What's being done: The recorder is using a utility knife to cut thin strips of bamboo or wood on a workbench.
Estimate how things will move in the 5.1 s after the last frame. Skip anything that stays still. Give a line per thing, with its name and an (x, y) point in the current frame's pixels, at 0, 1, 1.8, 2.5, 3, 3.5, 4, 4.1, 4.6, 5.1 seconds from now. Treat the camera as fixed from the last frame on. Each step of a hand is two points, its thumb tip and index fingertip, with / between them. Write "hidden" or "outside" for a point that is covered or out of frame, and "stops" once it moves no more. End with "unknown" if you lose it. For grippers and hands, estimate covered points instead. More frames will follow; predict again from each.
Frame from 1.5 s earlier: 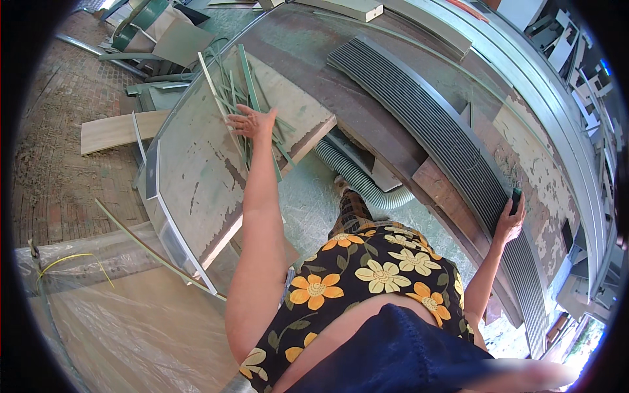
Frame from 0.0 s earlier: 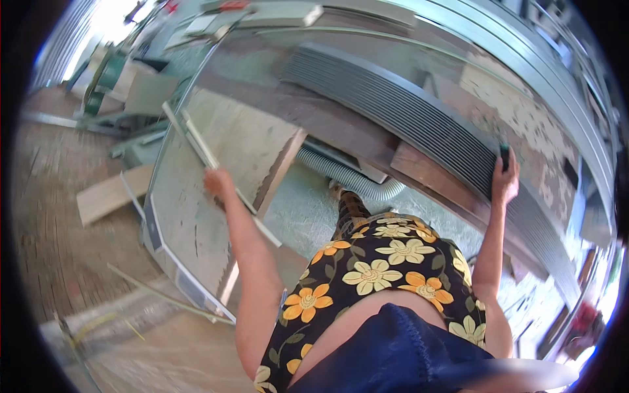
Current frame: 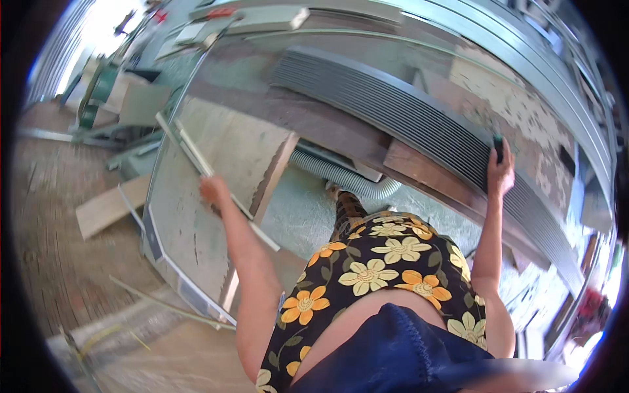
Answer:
green and black utility knife: (498, 147) (497, 148) (496, 149) (498, 149) (496, 146) (494, 156) (491, 154) (491, 154) (492, 153) (498, 162)
bundle of green and cream strip offcuts: (211, 180) (227, 143) stops
thin wooden stick: hidden hidden (417, 57) outside (404, 43) stops
left hand: (213, 177)/(206, 180) (383, 74)/(382, 65) (415, 60)/(411, 61) outside (387, 60)/(378, 52) (395, 83)/(392, 68) (422, 92)/(428, 77) (403, 72)/(405, 59) (377, 72)/(377, 61) (373, 40)/(377, 31)
right hand: (493, 150)/(504, 139) (493, 153)/(505, 141) (491, 154)/(504, 145) (493, 152)/(505, 143) (492, 149)/(504, 140) (488, 160)/(501, 151) (486, 160)/(499, 150) (486, 159)/(499, 149) (488, 159)/(500, 150) (494, 166)/(506, 156)

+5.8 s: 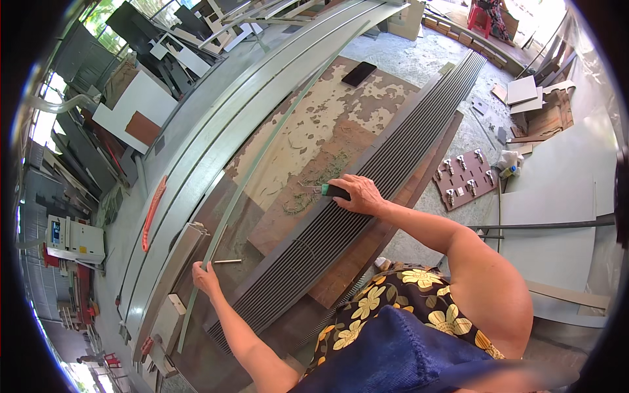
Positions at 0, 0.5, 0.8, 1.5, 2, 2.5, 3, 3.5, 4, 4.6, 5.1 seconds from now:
green and black utility knife: (335, 192) (334, 190) (334, 187) (334, 211) (312, 250) (312, 249) (332, 231) (334, 245) (327, 219) (330, 273) (346, 175)
long green edge strip: (260, 155) (289, 174) (284, 198) (303, 244) (304, 269) (306, 285) (321, 333) (327, 331) (326, 340) (313, 332) (297, 360)
left hand: (206, 262)/(200, 264) (240, 280)/(237, 293) (270, 304)/(272, 320) (301, 328)/(309, 338) (308, 346)/(309, 351) (316, 356)/(315, 359) (328, 365)/(328, 367) (339, 366)/(338, 367) (338, 390)/(343, 390) (322, 337)/(316, 347) outside
right hand: (338, 200)/(332, 182) (337, 197)/(333, 180) (337, 196)/(332, 180) (338, 220)/(326, 202) (327, 258)/(306, 251) (320, 249)/(304, 243) (327, 235)/(317, 229) (320, 243)/(308, 248) (311, 214)/(302, 220) (311, 270)/(293, 272) (334, 158)/(310, 158)

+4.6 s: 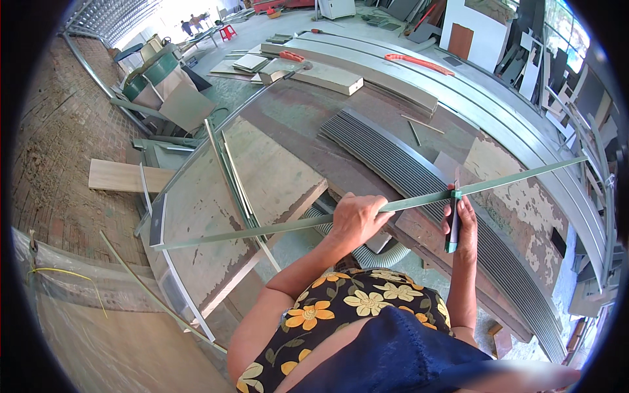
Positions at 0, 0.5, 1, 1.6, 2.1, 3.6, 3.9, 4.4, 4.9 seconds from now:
green and black utility knife: (454, 218) (513, 227) (522, 237) (504, 241) (546, 271) (513, 247) (505, 251) (473, 217) (487, 186)
long green edge strip: (388, 207) (380, 189) (382, 197) (400, 196) (375, 203) hidden (359, 77) (413, 143) (384, 140)
left hand: (389, 215)/(378, 210) (302, 186)/(294, 181) (264, 186)/(259, 176) (394, 201)/(387, 190) (327, 180)/(312, 186) unknown
right hand: (461, 201)/(450, 187) (526, 215)/(521, 197) (536, 226)/(531, 210) (517, 224)/(511, 211) (556, 264)/(555, 248) (523, 234)/(517, 222) (515, 235)/(508, 224) (489, 201)/(473, 175) (497, 168)/(489, 164)

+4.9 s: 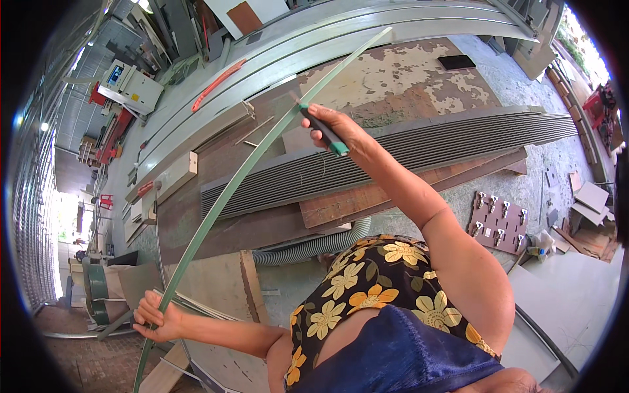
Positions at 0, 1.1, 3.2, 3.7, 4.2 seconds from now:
green and black utility knife: (321, 128) (490, 130) (385, 101) (382, 114) (388, 123)
long green edge strip: (224, 198) (258, 229) hidden outside (160, 350)
left hand: (131, 323)/(141, 322) (138, 290)/(145, 270) unknown
right hand: (311, 106)/(303, 111) (492, 111)/(486, 107) (374, 82)/(363, 80) (370, 96)/(358, 94) (378, 103)/(370, 102)

